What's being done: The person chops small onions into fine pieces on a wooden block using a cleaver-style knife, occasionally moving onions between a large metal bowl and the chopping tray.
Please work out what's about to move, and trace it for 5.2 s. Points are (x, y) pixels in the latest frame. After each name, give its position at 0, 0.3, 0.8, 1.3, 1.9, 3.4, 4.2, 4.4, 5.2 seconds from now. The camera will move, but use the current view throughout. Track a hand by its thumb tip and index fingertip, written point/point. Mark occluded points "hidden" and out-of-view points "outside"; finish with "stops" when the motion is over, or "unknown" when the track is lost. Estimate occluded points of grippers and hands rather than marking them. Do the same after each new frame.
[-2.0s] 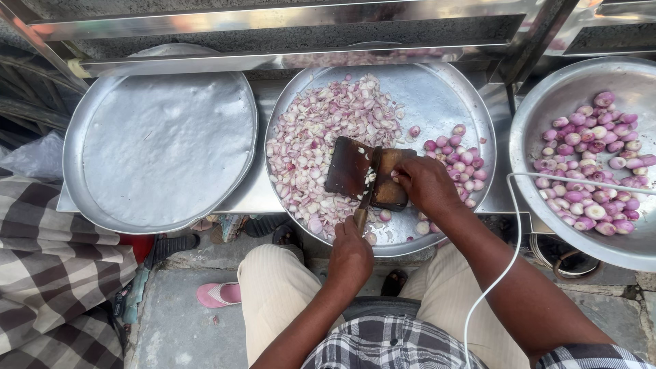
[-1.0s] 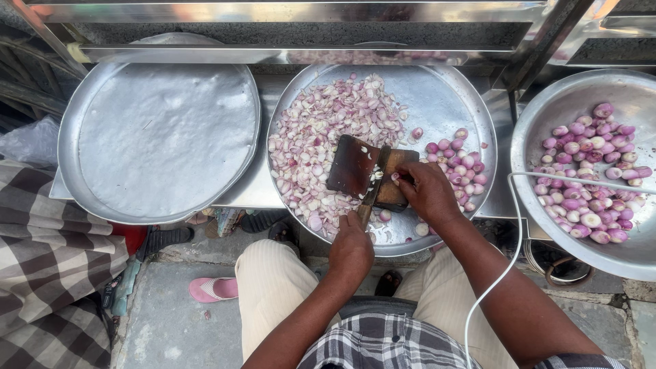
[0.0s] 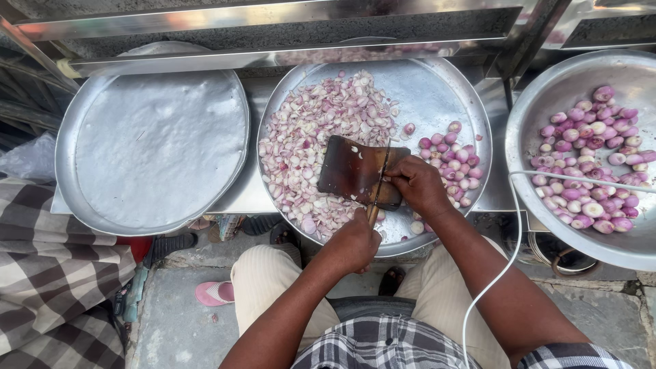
left hand: (375, 230)/(362, 219) (381, 233)/(376, 223) (382, 232)/(375, 225) (370, 226)/(359, 217) (382, 232)/(371, 225) (363, 232)/(350, 225) (376, 225)/(363, 222) (373, 228)/(360, 221) (375, 233)/(363, 226)

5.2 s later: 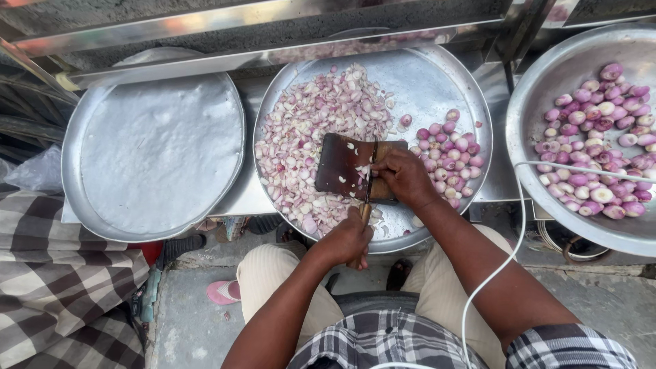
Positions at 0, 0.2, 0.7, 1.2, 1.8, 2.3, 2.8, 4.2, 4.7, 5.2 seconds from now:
wooden-handled cleaver knife: (370, 181) (369, 177) (373, 176) (358, 177) (369, 176) (370, 183) (373, 182) (342, 184) (351, 195) (361, 184)
small pale pink peeled onion: (368, 235) (368, 235) (368, 235) (368, 235) hidden hidden hidden (385, 204) (388, 187) (378, 178)
left hand: (373, 228)/(362, 222) (373, 223)/(362, 217) (374, 224)/(366, 219) (359, 220)/(343, 208) (371, 222)/(358, 214) (375, 225)/(363, 219) (375, 226)/(365, 217) (339, 225)/(329, 214) (354, 236)/(348, 234) (366, 228)/(357, 223)
right hand: (380, 176)/(376, 171) (381, 174)/(376, 168) (381, 173)/(377, 167) (380, 174)/(372, 171) (376, 176)/(375, 173) (379, 180)/(376, 176) (380, 176)/(377, 172) (389, 208)/(385, 199) (389, 187)/(388, 179) (381, 180)/(380, 172)

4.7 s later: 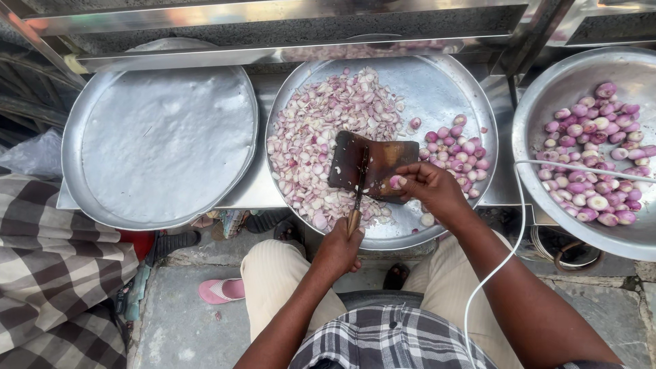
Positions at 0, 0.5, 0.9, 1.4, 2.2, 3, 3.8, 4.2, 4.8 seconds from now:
wooden-handled cleaver knife: (360, 190) (369, 180) (373, 173) (370, 181) (372, 180) (372, 181) (368, 173) (370, 174) (374, 182)
small pale pink peeled onion: (397, 182) (388, 173) (380, 170) (378, 170) (377, 171) (376, 172) (374, 168) (378, 169) (379, 176)
left hand: (361, 229)/(354, 229) (373, 222)/(363, 218) (378, 213)/(366, 209) (374, 222)/(363, 221) (375, 220)/(363, 217) (380, 220)/(370, 214) (372, 213)/(358, 209) (372, 216)/(358, 208) (378, 221)/(364, 213)
right hand: (398, 183)/(396, 176) (390, 176)/(389, 168) (381, 169)/(379, 160) (381, 168)/(378, 164) (378, 169)/(377, 165) (376, 167)/(373, 162) (377, 172)/(375, 169) (379, 172)/(377, 169) (383, 174)/(381, 170)

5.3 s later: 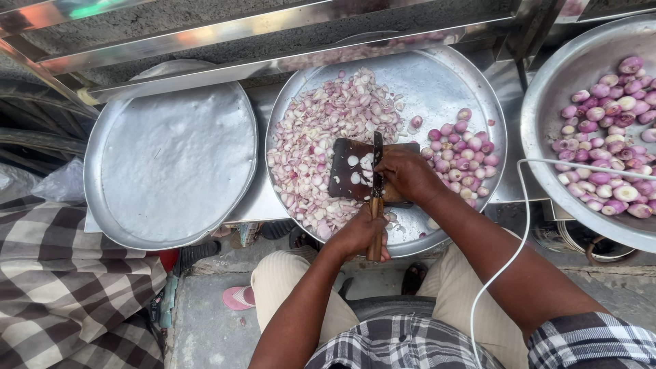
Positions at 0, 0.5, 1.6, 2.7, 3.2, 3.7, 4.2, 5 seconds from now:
small whitish peeled onion: (433, 223) hidden (439, 203) hidden hidden hidden hidden hidden
left hand: (387, 219)/(382, 214) (374, 218)/(362, 215) (367, 224)/(355, 219) (381, 219)/(373, 217) (377, 222)/(367, 222) (380, 218)/(374, 212) (388, 220)/(382, 217) (387, 223)/(374, 213)
right hand: (383, 173)/(376, 169) (395, 159)/(382, 149) (434, 221)/(437, 207) (393, 174)/(389, 170) (388, 170)/(386, 169) (387, 166)/(384, 165) (391, 169)/(388, 164) (391, 172)/(390, 169)

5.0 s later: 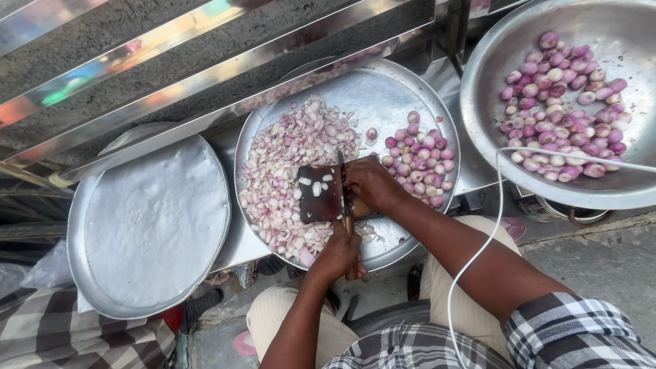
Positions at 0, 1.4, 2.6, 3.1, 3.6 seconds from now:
wooden-handled cleaver knife: (344, 197) (306, 214) (314, 176) hidden hidden
left hand: (357, 237)/(346, 230) (346, 245)/(340, 243) (388, 236)/(382, 235) unknown
right hand: (351, 187)/(350, 185) (366, 147)/(369, 132) (315, 204)/(314, 196) (324, 211)/(319, 195) (321, 202)/(319, 198)

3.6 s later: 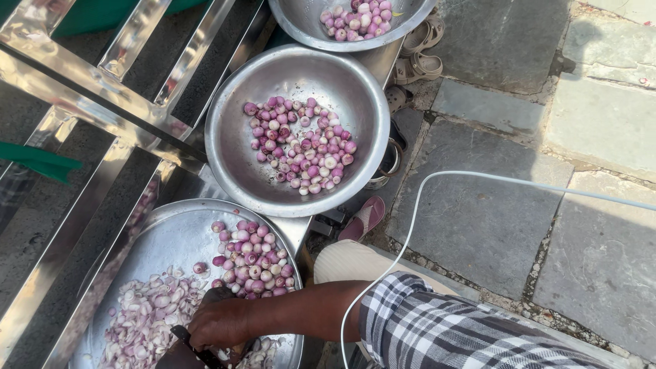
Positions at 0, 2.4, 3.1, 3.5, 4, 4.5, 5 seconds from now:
wooden-handled cleaver knife: hidden hidden (224, 335) (225, 334) (207, 338) (226, 334) (210, 343)
right hand: (209, 349)/(203, 348) (216, 345)/(210, 346) (212, 325)/(205, 331) (212, 316)/(206, 322) (209, 319)/(201, 331) (213, 311)/(208, 320) (230, 251)/(221, 249)

